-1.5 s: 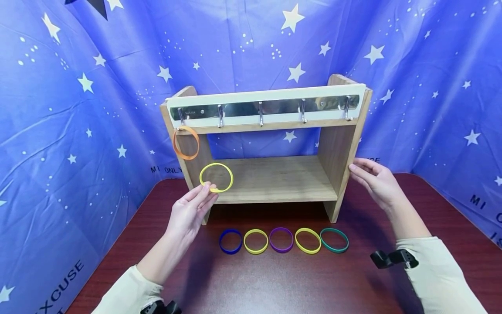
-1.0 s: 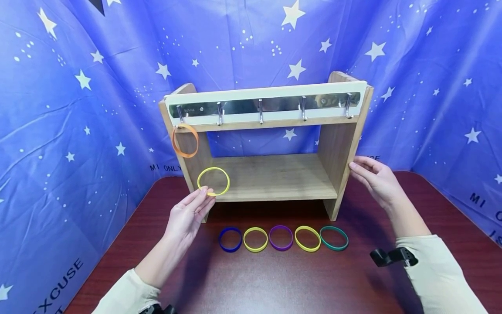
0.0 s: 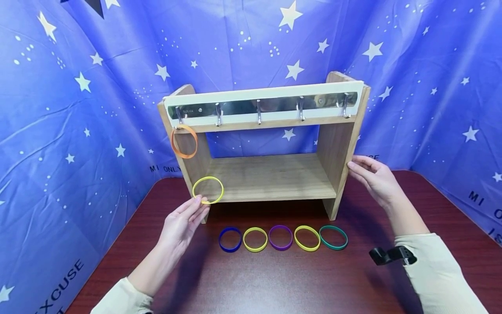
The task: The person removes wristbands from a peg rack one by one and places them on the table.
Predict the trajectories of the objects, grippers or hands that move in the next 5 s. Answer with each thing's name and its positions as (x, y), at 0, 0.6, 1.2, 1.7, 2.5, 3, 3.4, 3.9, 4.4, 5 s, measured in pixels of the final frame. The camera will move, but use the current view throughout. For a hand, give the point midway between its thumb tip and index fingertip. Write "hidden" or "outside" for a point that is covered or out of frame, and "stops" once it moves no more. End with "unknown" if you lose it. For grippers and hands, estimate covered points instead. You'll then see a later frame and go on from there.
yellow wristband: (208, 190) (207, 197) (206, 208) (206, 215) (206, 228) (206, 234) stops
left hand: (203, 200) (202, 206) (202, 216) (202, 224) (202, 235) (205, 239) (203, 242) (200, 244) (193, 234) (191, 206)

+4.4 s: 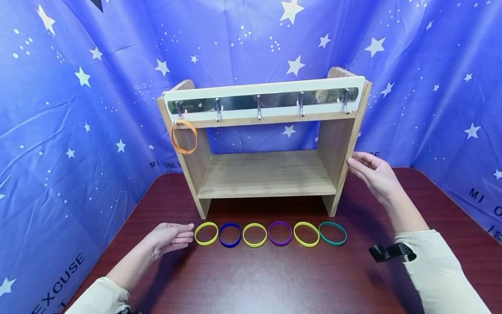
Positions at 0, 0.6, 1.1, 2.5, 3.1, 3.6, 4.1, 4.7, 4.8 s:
orange wristband: (184, 137) (184, 137) (184, 137) (185, 137) (183, 137) (177, 131) (169, 146) (167, 159) (168, 162)
left hand: (193, 230) (191, 202) (189, 176) (181, 148) (178, 145) (171, 141) (164, 155) (163, 168) (163, 170)

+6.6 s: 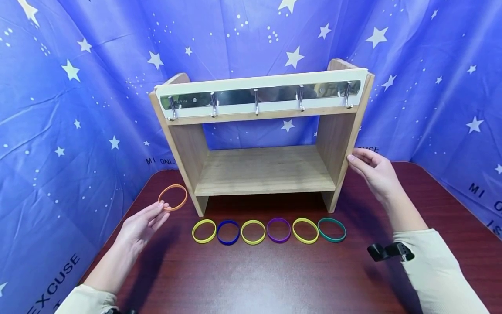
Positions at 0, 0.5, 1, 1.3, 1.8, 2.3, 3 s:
orange wristband: (173, 198) (178, 212) (176, 221) (178, 227) (179, 230) stops
left hand: (164, 205) (169, 220) (168, 229) (170, 235) (172, 238) (168, 233) unknown

